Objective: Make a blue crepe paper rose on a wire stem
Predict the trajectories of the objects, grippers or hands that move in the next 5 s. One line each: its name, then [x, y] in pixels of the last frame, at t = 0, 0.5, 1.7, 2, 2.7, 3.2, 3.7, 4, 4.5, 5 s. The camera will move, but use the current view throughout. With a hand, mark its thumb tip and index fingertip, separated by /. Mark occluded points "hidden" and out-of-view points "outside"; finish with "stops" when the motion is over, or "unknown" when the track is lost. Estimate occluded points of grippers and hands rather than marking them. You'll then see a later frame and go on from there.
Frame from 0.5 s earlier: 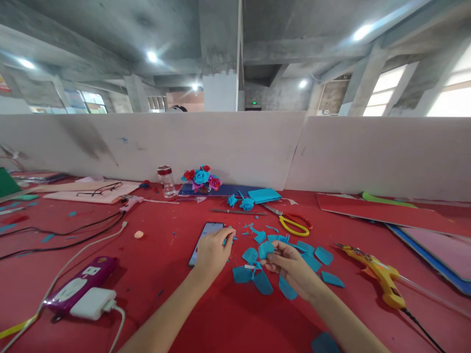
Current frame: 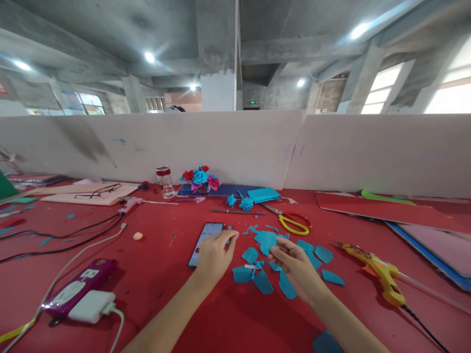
blue crepe paper petal: [266, 242] [258, 266] [260, 260] [259, 259] [260, 260] [267, 257] [262, 263] [261, 259] [278, 243] [277, 239]
thin wire stem: [229, 241] [245, 241] [247, 243] [247, 243] [243, 242] [236, 235] [243, 242] [240, 240] [249, 243] hidden
left hand: [233, 237]/[238, 234] [251, 240]/[253, 253] [256, 257]/[255, 265] [252, 259]/[254, 265] [255, 261]/[255, 265] [251, 250]/[249, 255] [258, 260]/[256, 265] [255, 257]/[254, 261] [248, 242]/[249, 249] [241, 251]/[249, 252]
right hand: [274, 248]/[275, 245] [273, 272]/[260, 268] [264, 255]/[271, 269] [265, 255]/[272, 268] [266, 255]/[273, 269] [274, 250]/[281, 264] [268, 257]/[274, 271] [270, 255]/[277, 268] [282, 243]/[282, 248] [283, 250]/[277, 245]

